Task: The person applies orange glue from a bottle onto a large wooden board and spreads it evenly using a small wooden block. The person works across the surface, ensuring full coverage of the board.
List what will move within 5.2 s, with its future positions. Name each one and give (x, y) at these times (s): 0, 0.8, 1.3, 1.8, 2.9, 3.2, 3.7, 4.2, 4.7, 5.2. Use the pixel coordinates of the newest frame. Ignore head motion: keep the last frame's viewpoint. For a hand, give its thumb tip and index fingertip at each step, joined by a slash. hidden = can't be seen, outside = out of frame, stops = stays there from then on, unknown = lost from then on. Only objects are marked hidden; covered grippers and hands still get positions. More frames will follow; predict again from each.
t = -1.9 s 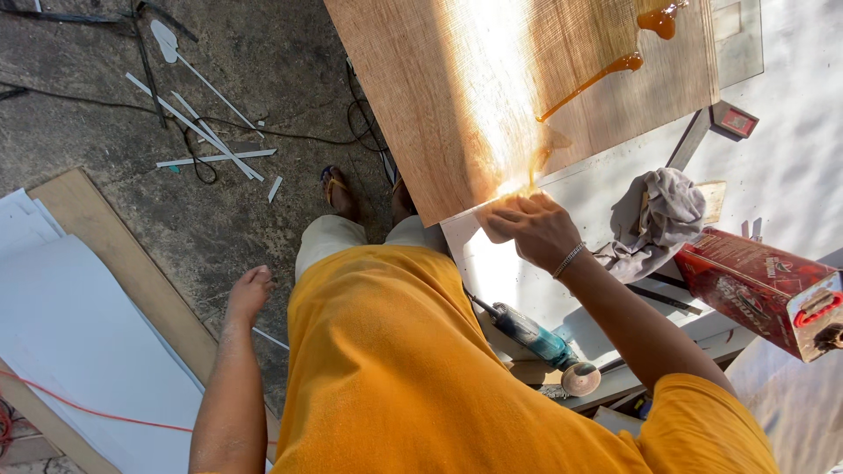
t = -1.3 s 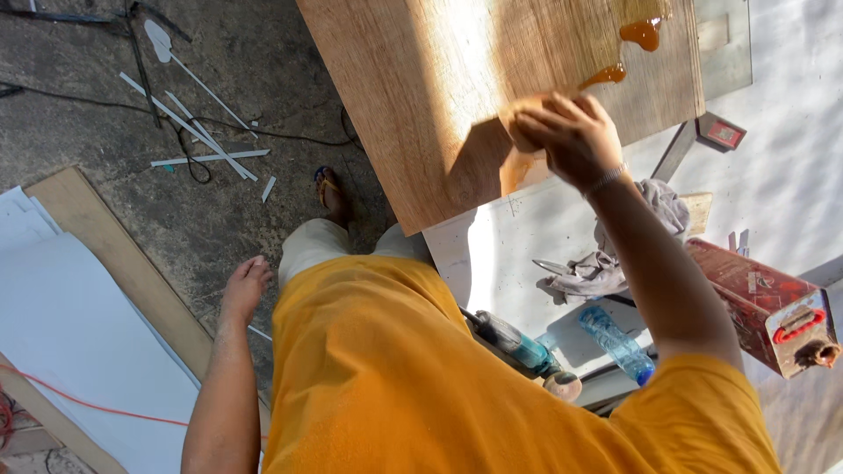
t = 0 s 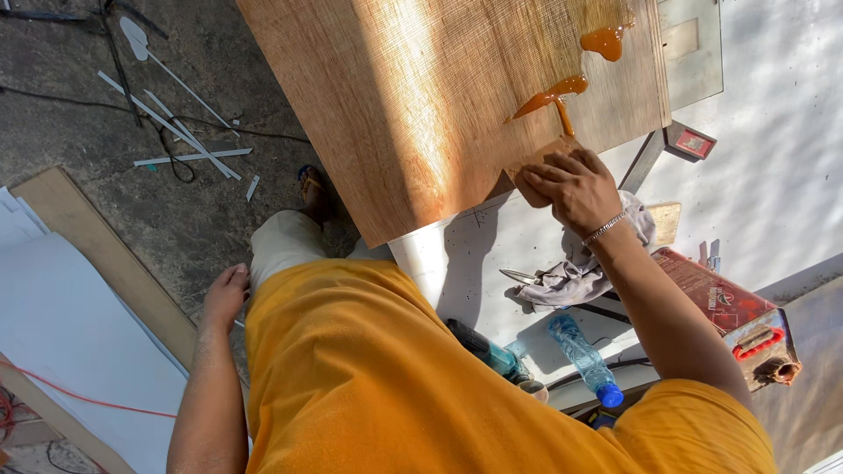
small flat brown glue spreader: (540, 169) (585, 131) (705, 64) hidden (615, 46) (549, 60) (642, 150) (576, 109) (478, 117) (310, 180)
left hand: (247, 267)/(245, 267) (242, 248)/(240, 247) (198, 218)/(202, 220) (101, 92)/(108, 105) (180, 150)/(187, 152) (196, 216)/(202, 215) (257, 247)/(259, 246) (249, 233)/(249, 233) (246, 244)/(246, 244) (174, 223)/(181, 221)
right hand: (552, 180)/(524, 176) (594, 140)/(567, 133) (699, 92)/(711, 59) outside (636, 67)/(635, 35) (556, 70)/(540, 42) (659, 154)/(624, 147) (582, 137)/(567, 95) (482, 143)/(485, 108) (321, 210)/(326, 174)

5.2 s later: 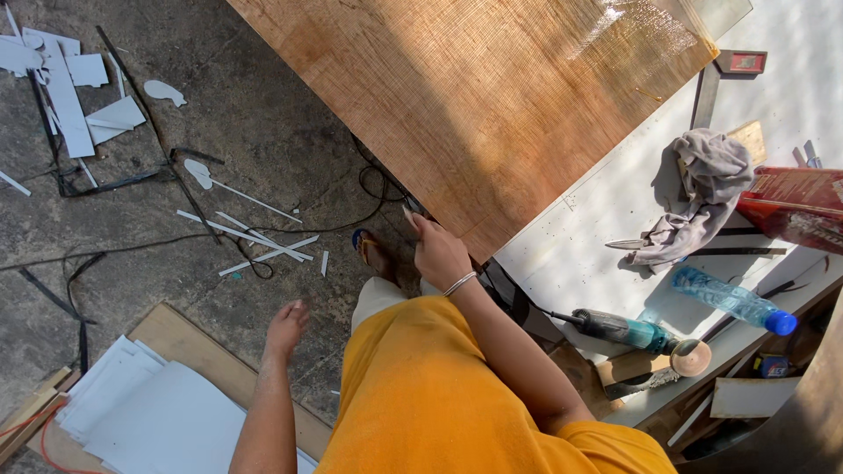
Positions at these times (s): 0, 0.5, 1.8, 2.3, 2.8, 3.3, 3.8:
small flat brown glue spreader: (412, 220) outside (490, 172) (567, 76) (381, 208) (446, 113) (428, 131)
left hand: (300, 303)/(302, 301) (288, 329)/(294, 330) (249, 228)/(254, 226) (266, 311)/(270, 312) (232, 279)/(240, 277) (221, 246)/(230, 242) (240, 204)/(244, 203)
right hand: (429, 243)/(423, 210) outside (485, 194)/(483, 158) (565, 112)/(571, 63) (393, 233)/(384, 208) (466, 134)/(463, 90) (425, 154)/(433, 119)

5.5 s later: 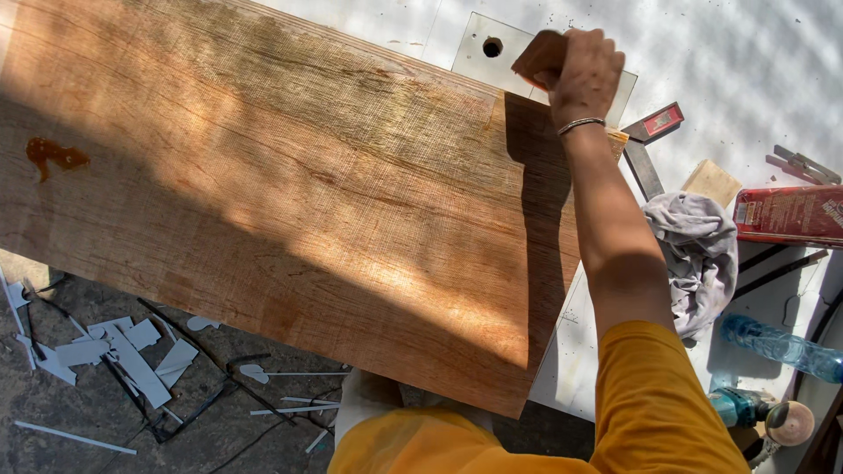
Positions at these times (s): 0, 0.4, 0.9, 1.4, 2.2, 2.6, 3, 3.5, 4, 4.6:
small flat brown glue spreader: (541, 59) (609, 135) (600, 80) (619, 148) (495, 70) (493, 40) (517, 80) (545, 241) (553, 135) hidden
right hand: (571, 71)/(569, 46) (572, 144)/(634, 115) (628, 110)/(626, 80) (586, 152)/(668, 132) (494, 79)/(536, 12) (502, 46)/(520, 9) (515, 101)/(537, 59) (544, 247)/(563, 215) (561, 144)/(583, 108) (559, 134)/(573, 98)

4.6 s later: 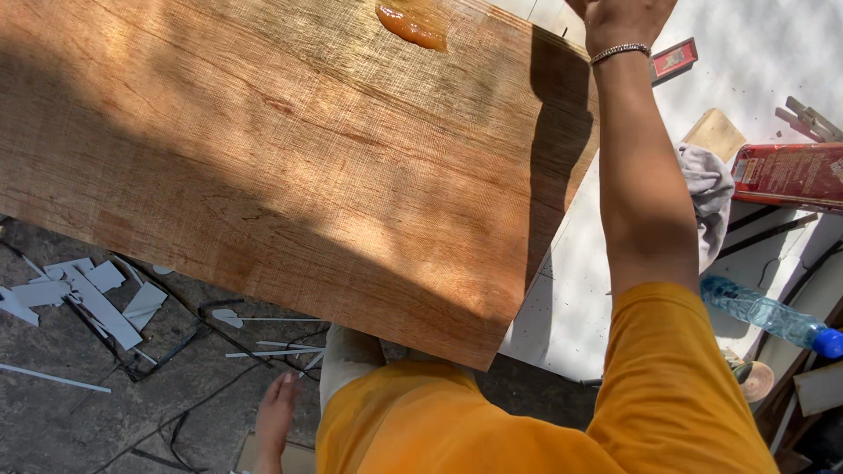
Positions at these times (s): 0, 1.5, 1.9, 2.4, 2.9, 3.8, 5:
small flat brown glue spreader: hidden outside (513, 18) outside outside outside outside
left hand: (292, 379)/(293, 379) (186, 329)/(199, 332) (253, 365)/(258, 373) (249, 347)/(260, 355) (246, 354)/(253, 358) (171, 329)/(180, 339) (147, 326)/(158, 332)
right hand: (563, 64)/(584, 16) outside (512, 37)/outside outside outside outside outside

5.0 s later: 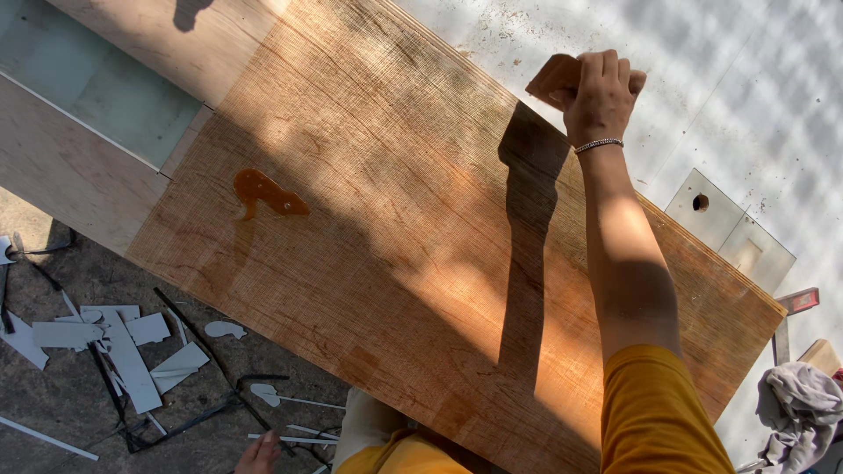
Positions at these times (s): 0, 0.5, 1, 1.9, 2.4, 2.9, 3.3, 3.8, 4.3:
small flat brown glue spreader: (555, 80) (517, 119) (472, 56) (516, 282) (647, 226) (722, 350) (623, 194) (477, 64) (485, 37)
left hand: (270, 430)/(268, 433) (273, 425)/(278, 430) (265, 430)/(269, 436) (249, 375)/(256, 373) unknown
right hand: (551, 99)/(583, 69) (515, 113)/(542, 69) (474, 57)/(502, 17) (511, 278)/(567, 277) (634, 213)/(689, 229) (714, 336)/(766, 369) (604, 198)/(658, 204) (478, 77)/(511, 44) (462, 51)/(509, 19)

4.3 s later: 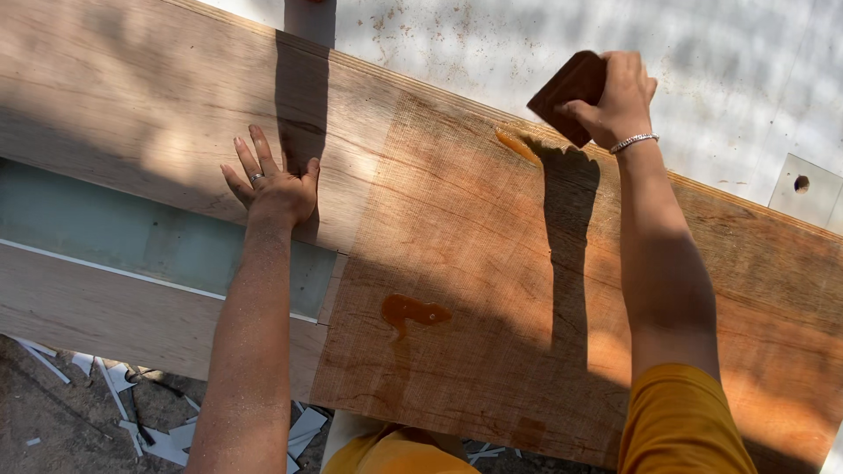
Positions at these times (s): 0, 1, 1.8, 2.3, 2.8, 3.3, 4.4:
small flat brown glue spreader: (569, 96) (477, 67) (420, 36) (405, 102) (388, 33) (360, 8) (441, 306)
left hand: (316, 165)/(254, 132) (320, 164)/(263, 136) (326, 161)/(289, 141) (328, 163)/(295, 135) (327, 163)/(288, 133) (330, 162)/(295, 130) (317, 171)/(289, 145)
right hand: (548, 115)/(590, 74) (494, 79)/(499, 55) (436, 42)/(447, 15) (411, 106)/(425, 68) (382, 63)/(417, 26) (370, 18)/outside (448, 294)/(429, 284)

